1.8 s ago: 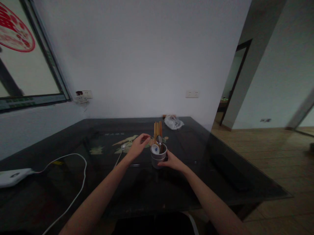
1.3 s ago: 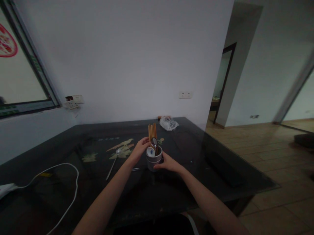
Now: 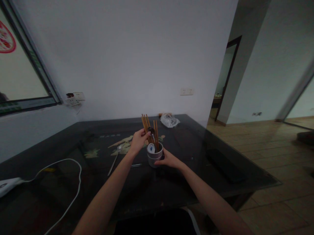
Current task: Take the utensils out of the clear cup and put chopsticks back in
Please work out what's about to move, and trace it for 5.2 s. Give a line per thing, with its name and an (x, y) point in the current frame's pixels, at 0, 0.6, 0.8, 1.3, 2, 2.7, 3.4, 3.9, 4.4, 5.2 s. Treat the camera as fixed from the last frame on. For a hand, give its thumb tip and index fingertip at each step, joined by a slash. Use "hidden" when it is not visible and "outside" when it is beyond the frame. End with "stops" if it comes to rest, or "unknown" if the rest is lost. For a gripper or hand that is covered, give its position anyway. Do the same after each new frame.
bunch of light wooden chopsticks: (148, 131) (105, 127) (110, 145) (112, 156) (111, 156) (116, 157) (114, 158) (114, 159) (113, 160) (107, 162)
metal spoon: (152, 135) (113, 131) (113, 147) (116, 154) (114, 157) (117, 159) (118, 163) stops
left hand: (152, 132)/(151, 132) (108, 126)/(110, 124) (113, 139)/(113, 139) (120, 147)/(119, 149) (116, 149)/(117, 150) (121, 150)/(120, 149) (119, 150)/(118, 149) (116, 151)/(115, 149) (114, 151)/(113, 150) (136, 142)/(138, 142)

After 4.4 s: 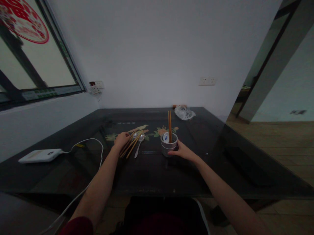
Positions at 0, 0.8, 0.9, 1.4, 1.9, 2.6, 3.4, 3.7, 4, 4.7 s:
pair of brown chopsticks: (170, 127) (170, 127) (170, 127) (170, 127) (170, 127) (170, 127) (165, 120) (138, 122) (132, 140) (131, 149)
white ceramic spoon: (166, 138) (166, 138) (166, 138) (166, 138) (166, 138) (168, 133) (167, 120) (141, 121) (135, 139) (136, 144)
left hand: (130, 137)/(129, 136) (151, 130)/(153, 131) (156, 130)/(157, 130) (166, 134)/(165, 132) (166, 133)/(164, 133) (167, 126)/(166, 127) (164, 109)/(164, 112) (144, 111)/(144, 114) (137, 130)/(137, 132) (139, 136)/(138, 137)

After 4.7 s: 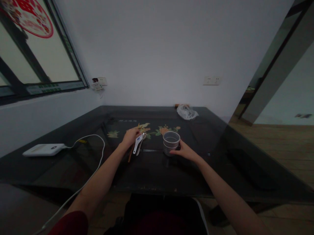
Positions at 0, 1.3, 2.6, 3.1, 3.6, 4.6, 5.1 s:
pair of brown chopsticks: (132, 146) (130, 140) (128, 138) (138, 146) (144, 149) (141, 146) (141, 146)
left hand: (141, 134)/(140, 135) (134, 133)/(137, 132) (130, 132)/(136, 128) (146, 132)/(149, 129) (148, 138)/(151, 134) unknown

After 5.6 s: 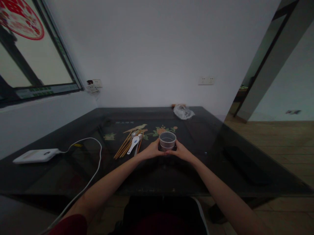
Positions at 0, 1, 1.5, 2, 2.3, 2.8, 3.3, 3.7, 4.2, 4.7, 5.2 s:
clear plastic cup: (167, 143) (113, 131) (114, 132) stops
left hand: (168, 154)/(166, 138) (120, 137)/(113, 131) unknown
right hand: (166, 152)/(168, 137) (167, 148)/(166, 145) (167, 149)/(166, 147) (167, 149)/(166, 147) (167, 149)/(166, 147) (167, 149)/(166, 147) (170, 149)/(168, 146) (170, 150)/(169, 147) (169, 152)/(169, 149) stops

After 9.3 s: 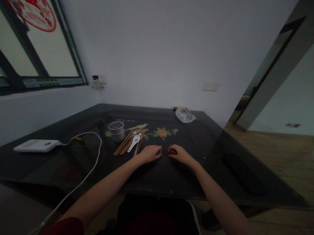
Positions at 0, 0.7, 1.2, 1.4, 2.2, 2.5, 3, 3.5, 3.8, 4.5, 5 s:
metal spoon: (138, 146) (138, 146) (138, 146) (138, 146) (138, 146) (138, 146) (138, 146) (138, 146) (138, 146) (138, 146) (138, 137)
left hand: (161, 155)/(160, 154) (161, 155)/(160, 154) (161, 155)/(160, 154) (161, 155)/(160, 154) (161, 155)/(160, 154) (161, 155)/(159, 154) (161, 155)/(160, 154) (160, 153)/(159, 152) (148, 138)/(147, 139) (125, 140)/(123, 142) (126, 143)/(124, 141)
right hand: (170, 156)/(169, 153) (170, 156)/(169, 153) (170, 156)/(168, 153) (170, 156)/(168, 153) (170, 156)/(168, 153) (170, 156)/(168, 153) (170, 156)/(168, 153) (170, 156)/(169, 153) (170, 153)/(169, 152) (149, 143)/(148, 141) (130, 146)/(132, 139)

